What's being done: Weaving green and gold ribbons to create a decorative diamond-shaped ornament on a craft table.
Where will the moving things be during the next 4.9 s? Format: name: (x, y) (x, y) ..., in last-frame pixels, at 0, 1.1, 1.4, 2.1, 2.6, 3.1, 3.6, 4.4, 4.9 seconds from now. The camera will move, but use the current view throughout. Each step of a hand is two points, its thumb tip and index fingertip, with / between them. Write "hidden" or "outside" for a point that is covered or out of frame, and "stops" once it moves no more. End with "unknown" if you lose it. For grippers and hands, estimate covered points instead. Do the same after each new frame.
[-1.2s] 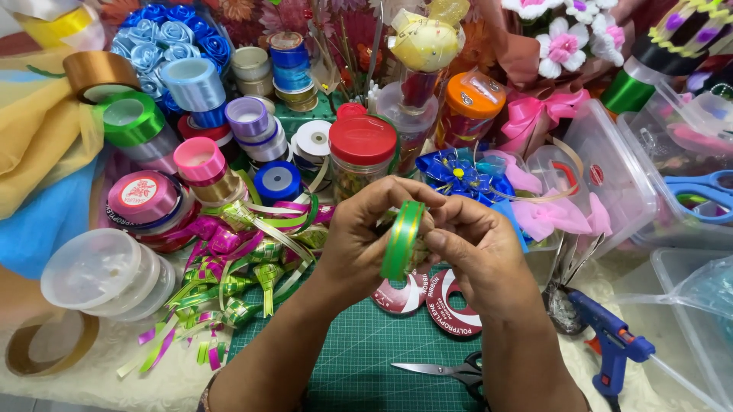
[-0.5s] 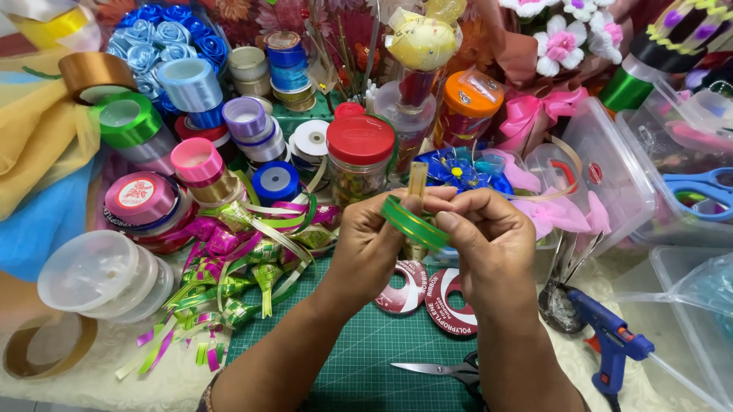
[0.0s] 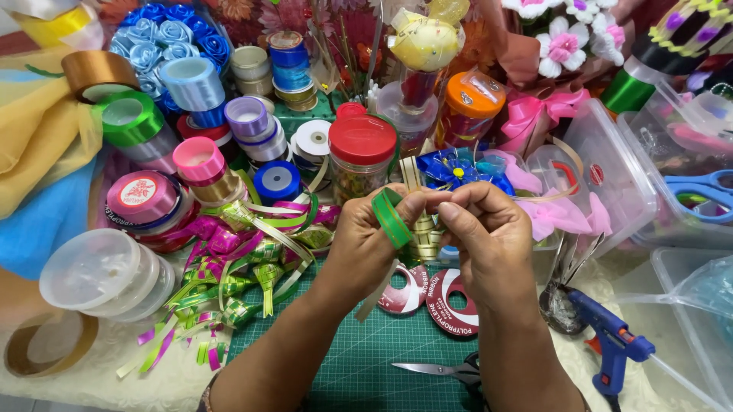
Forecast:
green and gold woven ribbon ornament: (423, 235) (379, 211) (377, 216) (385, 210) (391, 218) (390, 209) (404, 205) (393, 198) (374, 188)
left hand: (424, 196)/(441, 213) (333, 196)/(374, 175) (326, 185)/(366, 180) (322, 185)/(386, 176) (378, 191)/(392, 190) (356, 171)/(384, 173) (380, 175)/(411, 176) (366, 172)/(377, 164) (347, 165)/(353, 155)
right hand: (446, 207)/(452, 206) (389, 244)/(393, 246) (380, 256)/(390, 256) (390, 250)/(402, 261) (393, 245)/(401, 252) (409, 240)/(417, 215) (426, 240)/(442, 230) (411, 229)/(439, 220) (420, 237)/(432, 212)

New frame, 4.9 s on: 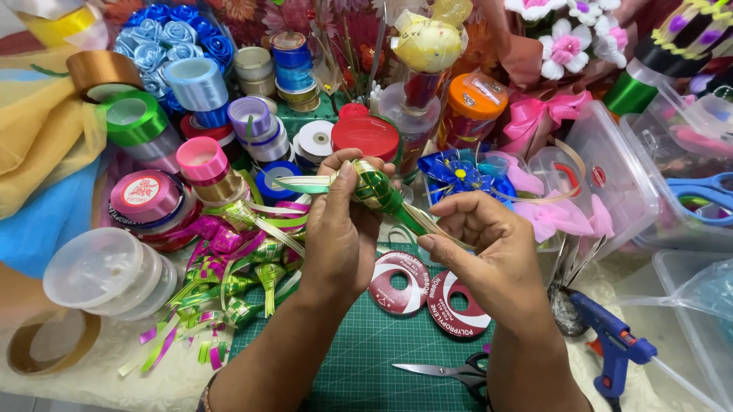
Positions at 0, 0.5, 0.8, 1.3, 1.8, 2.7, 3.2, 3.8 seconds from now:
green and gold woven ribbon ornament: (376, 189) (384, 189) (381, 188) (390, 196) (387, 199) (398, 204) (419, 187) (420, 191)
left hand: (349, 165)/(355, 156) (369, 174)/(372, 163) (362, 170)/(364, 157) (382, 177)/(392, 170) (370, 174)/(376, 162) (350, 188)/(382, 135) (375, 187)/(404, 154) (418, 206)/(422, 170)
right hand: (422, 238)/(433, 213) (433, 218)/(427, 210) (427, 220)/(429, 211) (429, 230)/(426, 213) (414, 234)/(410, 232) (428, 229)/(428, 222) (434, 225)/(440, 229) (447, 228)/(416, 217)

